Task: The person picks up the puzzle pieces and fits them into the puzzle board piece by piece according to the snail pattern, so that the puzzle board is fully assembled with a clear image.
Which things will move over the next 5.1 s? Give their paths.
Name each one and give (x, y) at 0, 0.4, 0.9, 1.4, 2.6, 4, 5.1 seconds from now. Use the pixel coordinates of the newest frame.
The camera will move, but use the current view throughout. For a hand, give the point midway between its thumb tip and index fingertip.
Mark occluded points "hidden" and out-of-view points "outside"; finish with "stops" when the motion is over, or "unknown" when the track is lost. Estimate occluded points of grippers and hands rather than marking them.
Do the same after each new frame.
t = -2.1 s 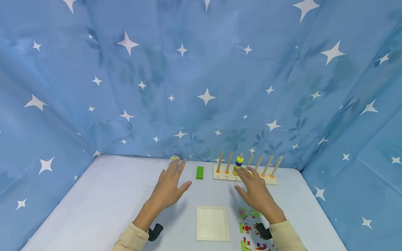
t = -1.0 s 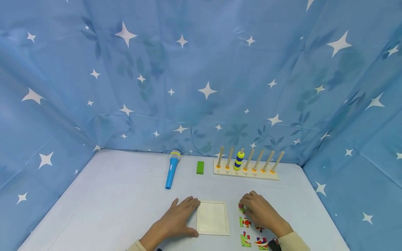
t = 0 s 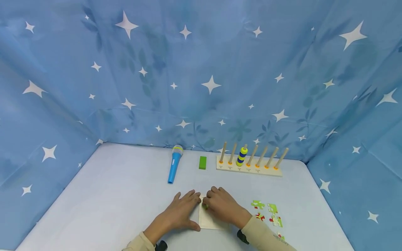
green edge puzzle piece with white clouds: (258, 204) (258, 204) (258, 204) (258, 204) (257, 204) (215, 202) (215, 201)
right hand: (209, 208) (208, 206) (208, 203) (208, 203) (262, 207) (217, 205) (219, 203)

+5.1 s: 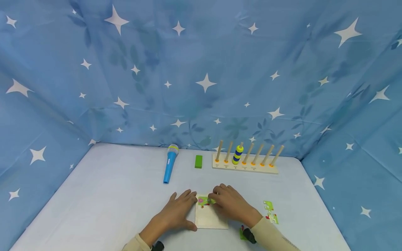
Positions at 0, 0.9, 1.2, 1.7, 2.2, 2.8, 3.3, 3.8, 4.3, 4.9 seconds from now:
green corner puzzle piece with white clouds: (269, 205) (269, 205) (269, 206) (259, 203) (223, 203) (219, 203) stops
right hand: (215, 203) (272, 209) (273, 211) (262, 206) (226, 204) (222, 204) (222, 205) (235, 203) (246, 219) (241, 216)

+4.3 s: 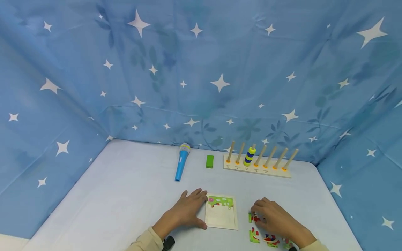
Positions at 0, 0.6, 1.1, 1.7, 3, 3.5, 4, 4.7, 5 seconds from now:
green edge puzzle piece with red shell section: (253, 218) (250, 214) (214, 208) stops
right hand: (256, 222) (252, 218) (219, 212) (216, 213) (214, 212) stops

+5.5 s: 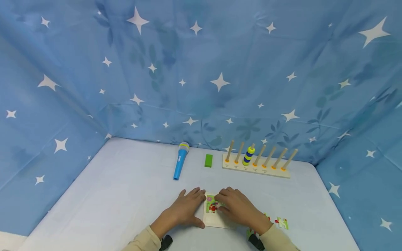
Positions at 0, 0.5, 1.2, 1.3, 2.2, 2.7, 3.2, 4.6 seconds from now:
red patterned center puzzle piece: (265, 219) (265, 219) (263, 218) (260, 217) (220, 211) stops
right hand: (220, 207) (259, 220) (265, 221) (263, 220) (222, 212) (221, 212) (221, 212) (284, 227)

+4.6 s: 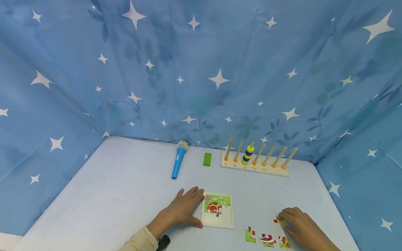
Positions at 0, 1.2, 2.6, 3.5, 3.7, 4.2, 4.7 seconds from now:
white and green edge puzzle piece: (281, 222) (226, 210) stops
green corner puzzle piece with snail tail: (251, 236) (251, 236) (251, 236) (247, 232) (236, 226) (209, 215) (208, 215)
right hand: (283, 227) (228, 214) (246, 206) (250, 236) (240, 229) (215, 217) (213, 218)

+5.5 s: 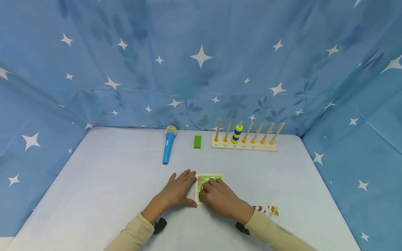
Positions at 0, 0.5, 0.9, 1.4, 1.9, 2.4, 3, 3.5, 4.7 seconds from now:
red and blue striped puzzle piece: (260, 209) (258, 210) (257, 210) (257, 210) (239, 205) (210, 197) stops
right hand: (207, 199) (236, 196) (257, 211) (259, 214) (242, 207) (214, 200) (211, 201) (211, 201) (276, 217)

